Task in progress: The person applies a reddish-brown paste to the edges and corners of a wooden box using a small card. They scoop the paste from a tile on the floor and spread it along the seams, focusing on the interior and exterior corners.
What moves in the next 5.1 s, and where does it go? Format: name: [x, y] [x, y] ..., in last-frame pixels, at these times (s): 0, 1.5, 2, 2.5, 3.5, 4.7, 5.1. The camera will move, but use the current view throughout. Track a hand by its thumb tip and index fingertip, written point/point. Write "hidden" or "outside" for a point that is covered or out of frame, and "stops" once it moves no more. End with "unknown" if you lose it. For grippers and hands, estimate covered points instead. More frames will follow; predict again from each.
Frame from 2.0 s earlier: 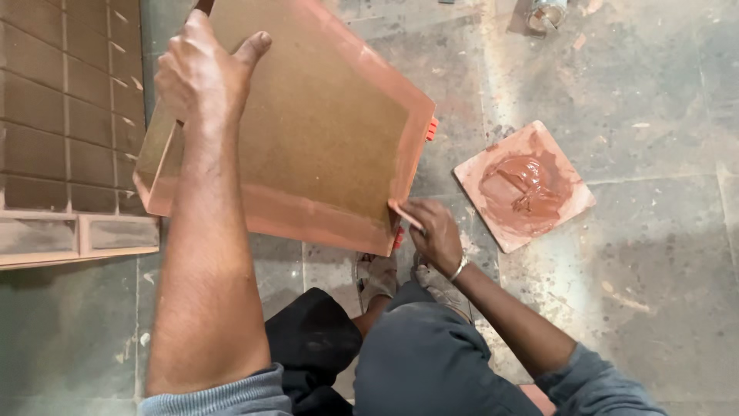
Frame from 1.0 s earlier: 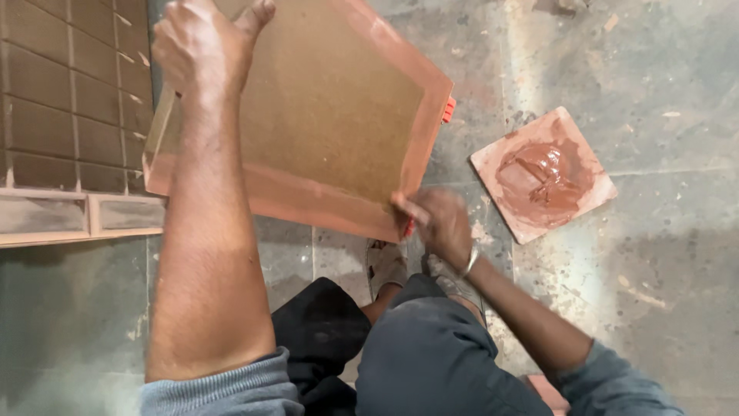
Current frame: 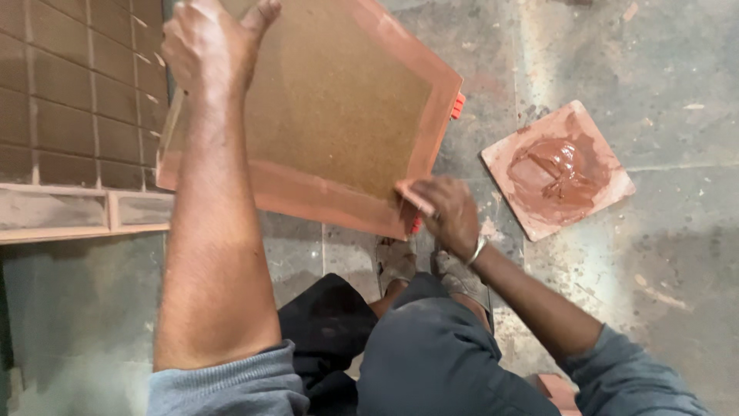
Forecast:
open wooden box: [314, 95] [320, 98] [324, 117] [274, 100] [232, 327] [232, 327] [310, 177]
paste-covered scraper card: [413, 198] [423, 205] [488, 209] [641, 212] [690, 184] [603, 188] [704, 200]
left hand: [274, 9]/[215, 8] [290, 19]/[230, 11] [368, 73]/[341, 66] [402, 39]/[359, 32] unknown
right hand: [423, 208]/[413, 186] [430, 211]/[418, 196] [500, 214]/[502, 208] [667, 220]/[664, 162] outside/[688, 109] [634, 190]/[600, 156] outside/[717, 148]

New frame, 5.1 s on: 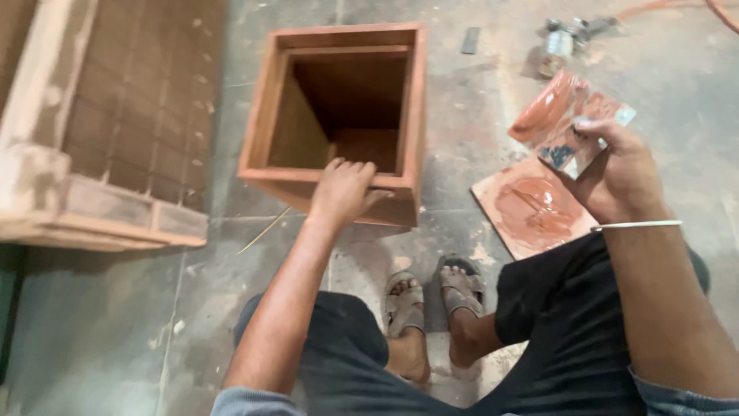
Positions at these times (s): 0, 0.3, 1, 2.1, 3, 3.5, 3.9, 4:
open wooden box: [337, 125] [348, 103] [398, 75] [396, 82] [403, 80] [400, 83] stops
paste-covered scraper card: [566, 125] [611, 125] [538, 224] [505, 199] [518, 244] [541, 238] [545, 202] [555, 205]
left hand: [392, 199]/[368, 175] [414, 181]/[385, 170] [468, 143]/[449, 132] [473, 141]/[449, 134] stops
right hand: [584, 122]/[567, 97] [626, 131]/[629, 114] [544, 221]/[544, 228] [509, 200]/[507, 199] [525, 255]/[527, 247] [543, 240]/[550, 232] [560, 205]/[563, 201] [555, 215]/[557, 209]

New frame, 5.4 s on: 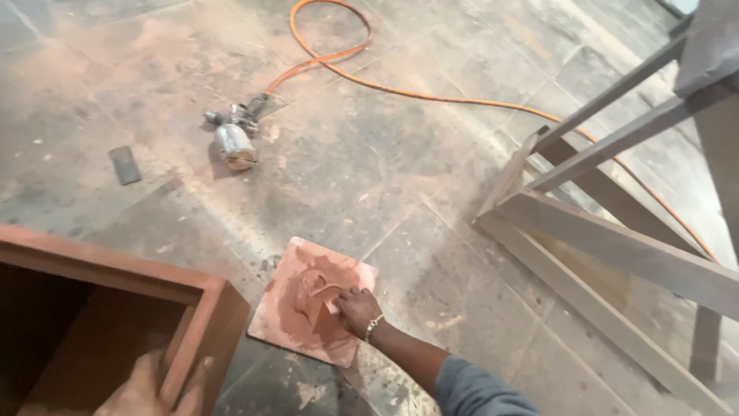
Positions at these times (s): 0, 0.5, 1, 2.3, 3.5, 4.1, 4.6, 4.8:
open wooden box: [115, 335] [117, 344] [39, 397] outside outside outside outside outside
paste-covered scraper card: [335, 303] [306, 341] [322, 325] [261, 270] [31, 231] [87, 210] [136, 278] [150, 264]
left hand: [204, 365]/[166, 350] [191, 377]/[181, 354] [218, 408]/[169, 403] outside outside outside outside outside
right hand: [342, 317]/[338, 311] [309, 353]/[309, 345] [333, 334]/[332, 330] [274, 271]/[263, 267] [80, 214]/[4, 229] [119, 210]/[63, 190] [151, 274]/[112, 282] [175, 258]/[120, 257]

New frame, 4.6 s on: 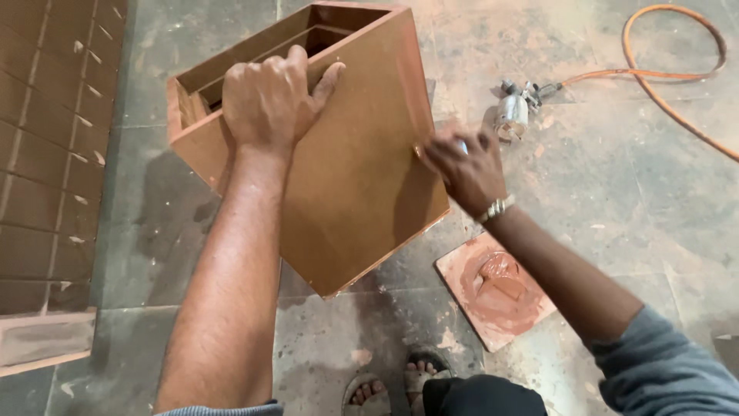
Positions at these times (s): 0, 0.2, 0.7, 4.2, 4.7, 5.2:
paste-covered scraper card: [434, 155] [448, 150] [426, 92] [421, 159] [458, 250] [493, 285]
left hand: [338, 64]/[290, 79] [337, 63]/[289, 79] [335, 66]/[289, 79] [323, 66]/[275, 77] unknown
right hand: [442, 158]/[422, 148] [463, 157]/[439, 134] [452, 113]/[435, 82] [443, 178]/[426, 155] [471, 258]/[454, 238] [500, 299]/[496, 280]

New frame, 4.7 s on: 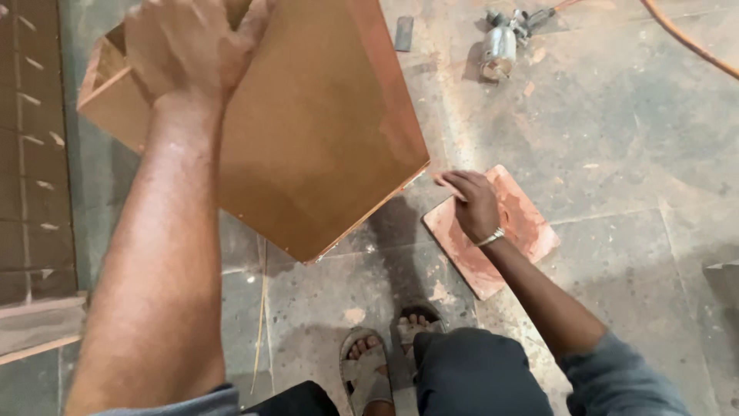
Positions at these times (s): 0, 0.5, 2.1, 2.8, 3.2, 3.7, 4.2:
open wooden box: [263, 98] [279, 99] [292, 100] [290, 94] [286, 93] [294, 97] [302, 93]
paste-covered scraper card: [450, 188] [490, 215] [448, 156] [444, 129] [442, 123] [440, 120] [436, 146]
right hand: [465, 196]/[445, 175] [497, 229]/[493, 209] [453, 178]/[453, 150] [449, 149]/[443, 122] [452, 144]/[443, 120] [449, 137]/[443, 114] [438, 161]/[436, 132]

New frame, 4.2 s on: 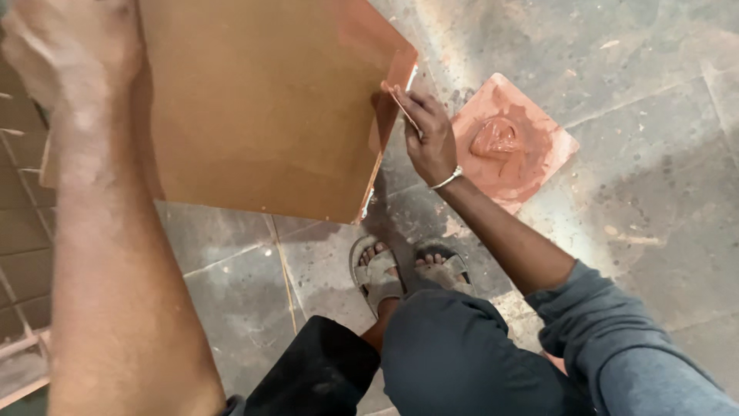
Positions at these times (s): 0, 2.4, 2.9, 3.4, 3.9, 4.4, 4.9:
open wooden box: [242, 92] hidden hidden [228, 119] [202, 134] [218, 133] [238, 155]
paste-covered scraper card: [402, 106] [365, 216] [363, 177] [473, 167] [455, 173] [485, 139] [490, 121]
right hand: [410, 121]/[398, 91] [375, 217]/[353, 203] [375, 192]/[357, 170] [476, 175]/[460, 158] [461, 170]/[463, 168] [480, 156]/[483, 150] [499, 119]/[493, 114]

